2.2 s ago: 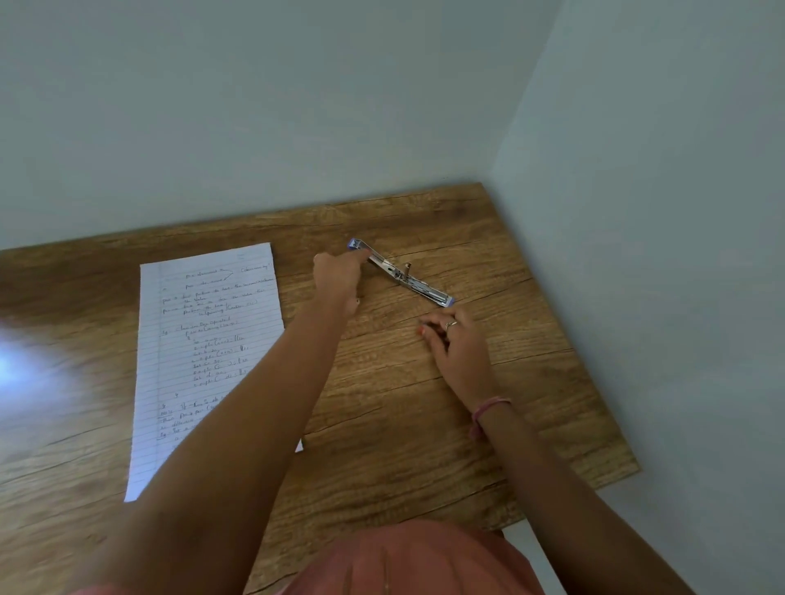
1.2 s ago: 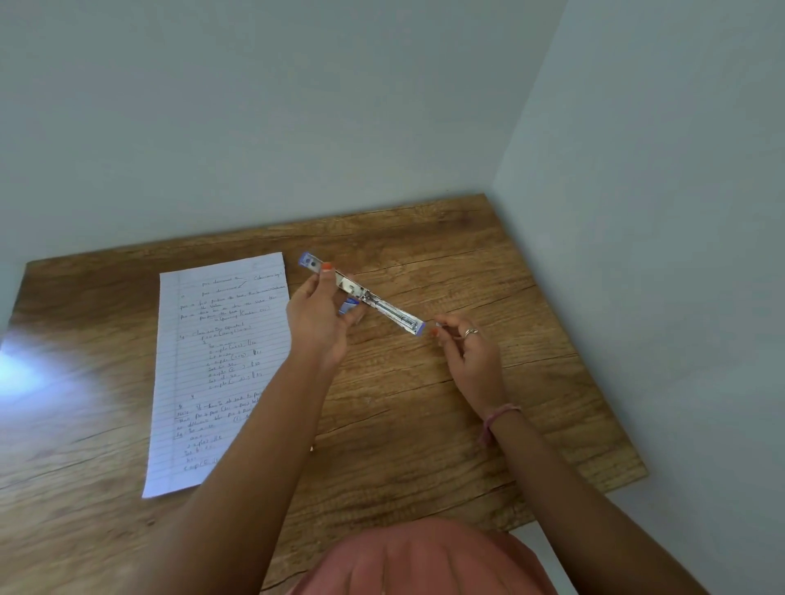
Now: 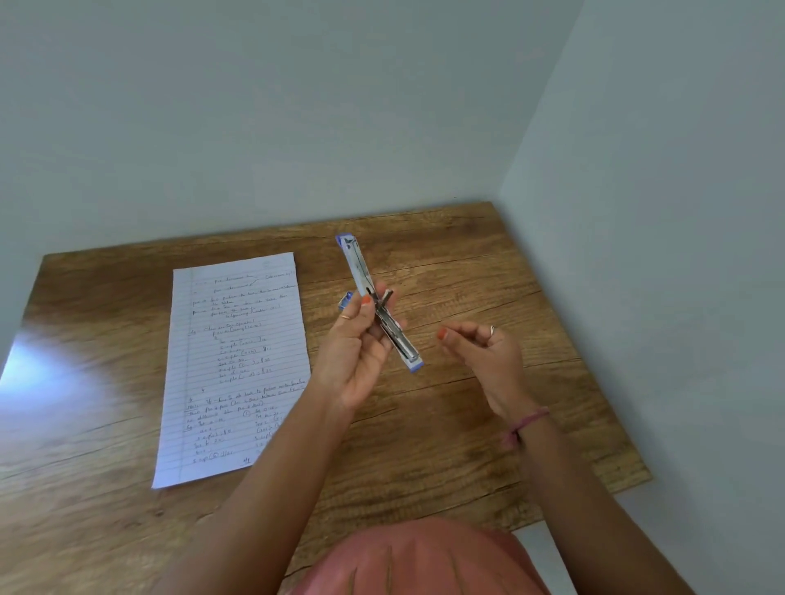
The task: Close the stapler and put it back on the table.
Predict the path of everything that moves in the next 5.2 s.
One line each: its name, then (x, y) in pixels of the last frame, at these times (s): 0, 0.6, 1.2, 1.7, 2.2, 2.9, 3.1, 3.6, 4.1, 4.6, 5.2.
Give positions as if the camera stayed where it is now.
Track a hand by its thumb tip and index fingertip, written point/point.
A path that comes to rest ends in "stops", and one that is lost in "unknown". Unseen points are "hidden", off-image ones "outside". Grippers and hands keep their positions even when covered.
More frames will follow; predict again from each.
silver stapler with blue tips: (377, 304) (381, 277) (377, 279) (381, 289) (400, 304) (409, 313) (408, 315) (403, 307) (396, 300) (404, 309) (405, 310)
left hand: (376, 303)/(382, 286) (382, 282)/(387, 250) (380, 284)/(381, 252) (381, 292)/(388, 262) (398, 303)/(413, 276) (405, 306)/(429, 286) (406, 308)/(429, 288) (401, 302)/(421, 280) (396, 294)/(415, 272) (402, 302)/(421, 283) (405, 304)/(424, 286)
right hand: (440, 334)/(441, 324) (412, 312)/(416, 289) (402, 306)/(400, 288) (402, 318)/(394, 298) (410, 329)/(400, 316) (412, 343)/(405, 336) (403, 340)/(395, 332) (447, 302)/(419, 305) (441, 337)/(414, 342) (448, 337)/(421, 351) (443, 347)/(423, 351)

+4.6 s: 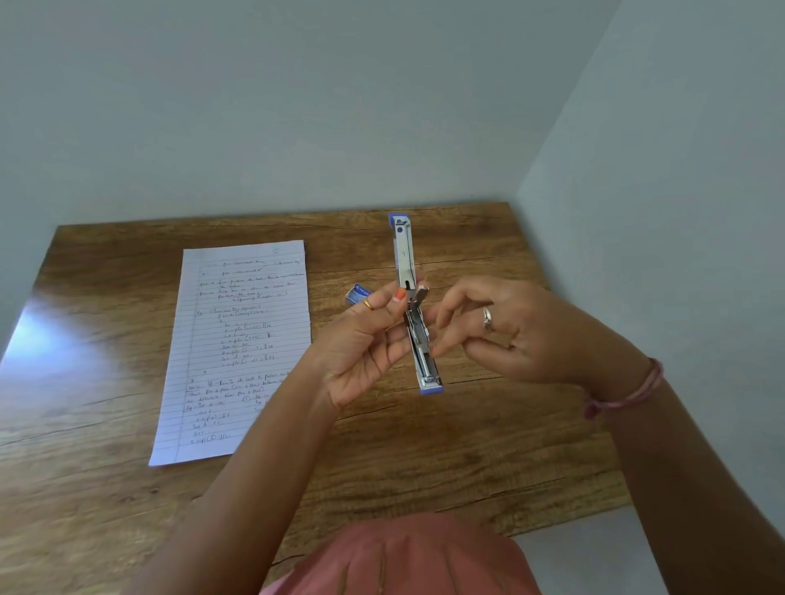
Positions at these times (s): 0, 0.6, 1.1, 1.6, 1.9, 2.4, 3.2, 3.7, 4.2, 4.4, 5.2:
silver stapler with blue tips: (412, 305) (414, 306) (406, 296) (397, 293) (401, 296) (386, 276) (420, 315) (434, 322) (401, 330) (398, 333) (382, 337)
left hand: (411, 298)/(432, 281) (414, 300)/(435, 283) (405, 292)/(421, 274) (395, 286)/(412, 270) (400, 289)/(416, 270) (387, 277)/(390, 252) (416, 334)/(428, 317) (421, 363)/(440, 353) (376, 293)/(411, 290) (374, 296)/(411, 299) (376, 311)/(387, 306)
right hand: (456, 337)/(427, 349) (450, 348)/(429, 350) (466, 305)/(437, 296) (456, 309)/(420, 300) (464, 317)/(434, 338) (426, 358)/(425, 310) (435, 312)/(434, 293) (403, 306)/(420, 282) (379, 337)/(380, 304) (376, 340)/(378, 304) (375, 338)/(369, 308)

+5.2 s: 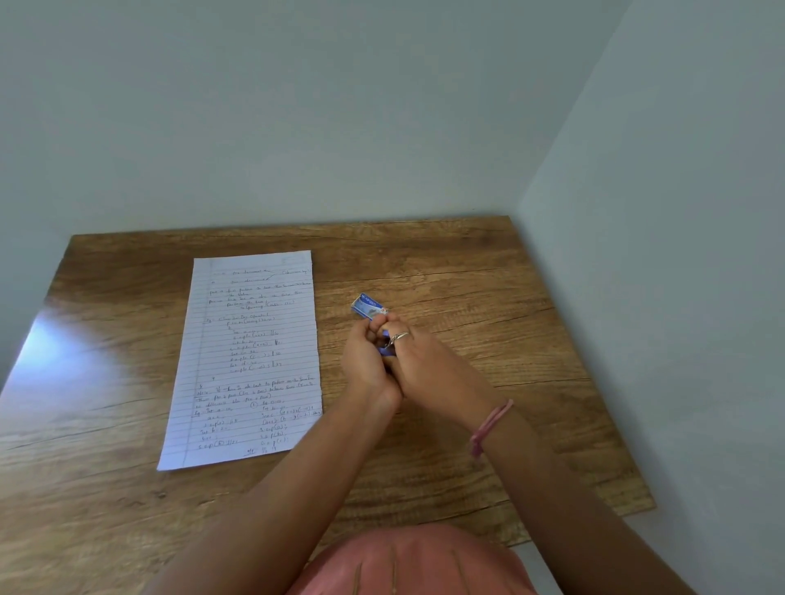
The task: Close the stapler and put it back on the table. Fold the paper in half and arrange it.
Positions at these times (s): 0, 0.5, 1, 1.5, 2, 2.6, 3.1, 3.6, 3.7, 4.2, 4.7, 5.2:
silver stapler with blue tips: (388, 345) (408, 342) (442, 320) (420, 298) (421, 311) stops
handwritten lined paper: (248, 352) (248, 352) (248, 352) (248, 352) (248, 352) (248, 352) (248, 354) (251, 356) (254, 357) (266, 396) stops
left hand: (382, 319)/(394, 314) (368, 317)/(399, 303) (359, 316)/(354, 304) (386, 309)/(342, 284) (380, 320)/(351, 279) (192, 331)/(182, 317) (201, 351)/(186, 349) (215, 358)/(209, 362) (214, 362)/(209, 362) (211, 383)/(194, 374) (188, 372)/(195, 369) (183, 372)/(189, 369)
right hand: (381, 345)/(376, 316) (380, 352)/(386, 311) (418, 312)/(450, 283) (398, 286)/(424, 290) (410, 276)/(433, 277) (322, 332)/(332, 313) (288, 342)/(312, 312) (301, 342)/(308, 334) (305, 341)/(311, 335) (313, 346)/(323, 349) (323, 341)/(312, 349) (326, 343)/(309, 349)

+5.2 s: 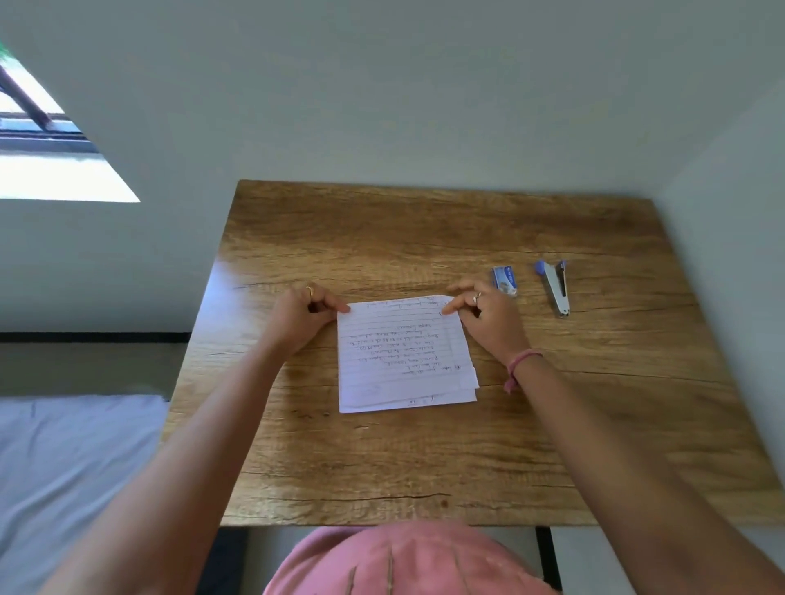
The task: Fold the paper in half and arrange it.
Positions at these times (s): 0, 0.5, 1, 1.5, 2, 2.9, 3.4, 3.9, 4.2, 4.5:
left hand: (336, 314)/(346, 311) (331, 313)/(348, 309) (331, 311)/(346, 308) (330, 312)/(346, 310) (329, 314)/(345, 309) (333, 313)/(346, 309) (370, 310)/(390, 310) (418, 331)/(410, 299) (353, 325)/(340, 290) (354, 326)/(341, 291)
right hand: (461, 307)/(446, 310) (454, 311)/(442, 302) (458, 303)/(443, 291) (451, 312)/(443, 300) (457, 322)/(442, 306) (416, 321)/(449, 326) (396, 340)/(445, 310) (427, 330)/(444, 303) (397, 342)/(446, 308) (387, 340)/(402, 297)

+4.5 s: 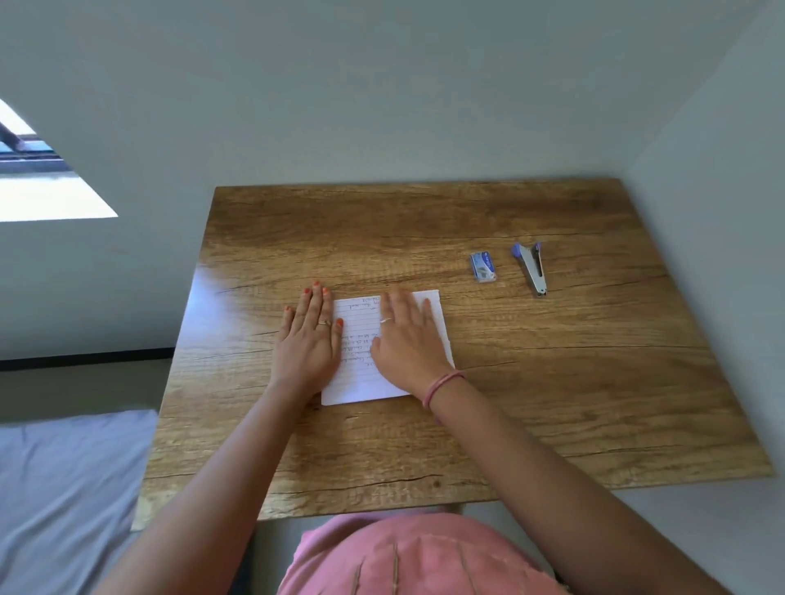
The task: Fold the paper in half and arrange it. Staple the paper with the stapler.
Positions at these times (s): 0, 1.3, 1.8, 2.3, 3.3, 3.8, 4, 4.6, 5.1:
silver stapler with blue tips: (531, 267) (531, 267) (531, 267) (531, 267) (525, 279) (522, 284) (517, 284) (499, 295) (494, 295)
handwritten lined paper: (374, 346) (382, 337) (411, 265) (439, 233) (463, 189) (479, 192) (493, 196) (482, 204) (480, 204)
left hand: (337, 320)/(323, 288) (355, 284)/(350, 287) (407, 212)/(382, 187) (432, 272)/(425, 246) (456, 254)/(448, 210) (470, 258)/(467, 208) (479, 259)/(483, 206) (468, 264)/(468, 218) (494, 275)/(465, 260)
right hand: (371, 331)/(383, 289) (426, 310)/(434, 281) (442, 262)/(440, 264) (463, 260)/(461, 253) (520, 265)/(494, 262) (520, 254)/(485, 261) (515, 254)/(480, 260) (493, 270)/(464, 272) (480, 269)/(464, 270)

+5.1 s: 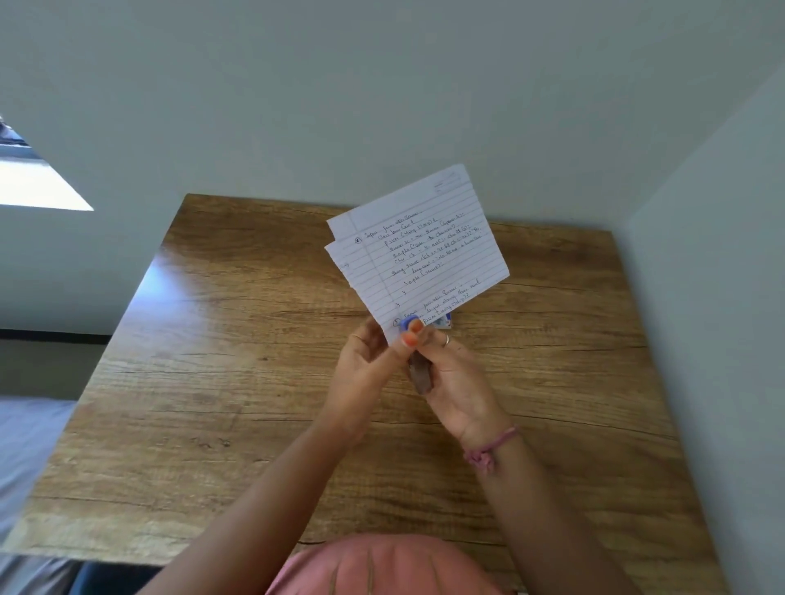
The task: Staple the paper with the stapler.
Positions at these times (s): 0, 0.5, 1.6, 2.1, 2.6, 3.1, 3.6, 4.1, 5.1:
silver stapler with blue tips: (417, 356) (412, 358) (423, 356) (422, 358) (421, 357) (419, 348) (416, 344) (409, 349) (367, 367)
handwritten lined paper: (418, 253) (416, 262) (403, 279) (413, 286) (421, 294) (421, 293) (417, 289) (394, 272) (357, 277)
left hand: (417, 335)/(402, 309) (422, 335)/(420, 321) (374, 309)/(387, 293) (374, 310)/(387, 294) (358, 293)/(390, 290) (435, 320)/(426, 305) (424, 315)/(422, 306) (352, 290)/(369, 277) (293, 298)/(323, 278)
right hand: (407, 325)/(396, 321) (398, 327)/(386, 327) (420, 325)/(403, 323) (417, 328)/(404, 325) (417, 326)/(405, 318) (415, 315)/(403, 313) (407, 313)/(400, 317) (403, 328)/(396, 313) (366, 301)/(372, 291)

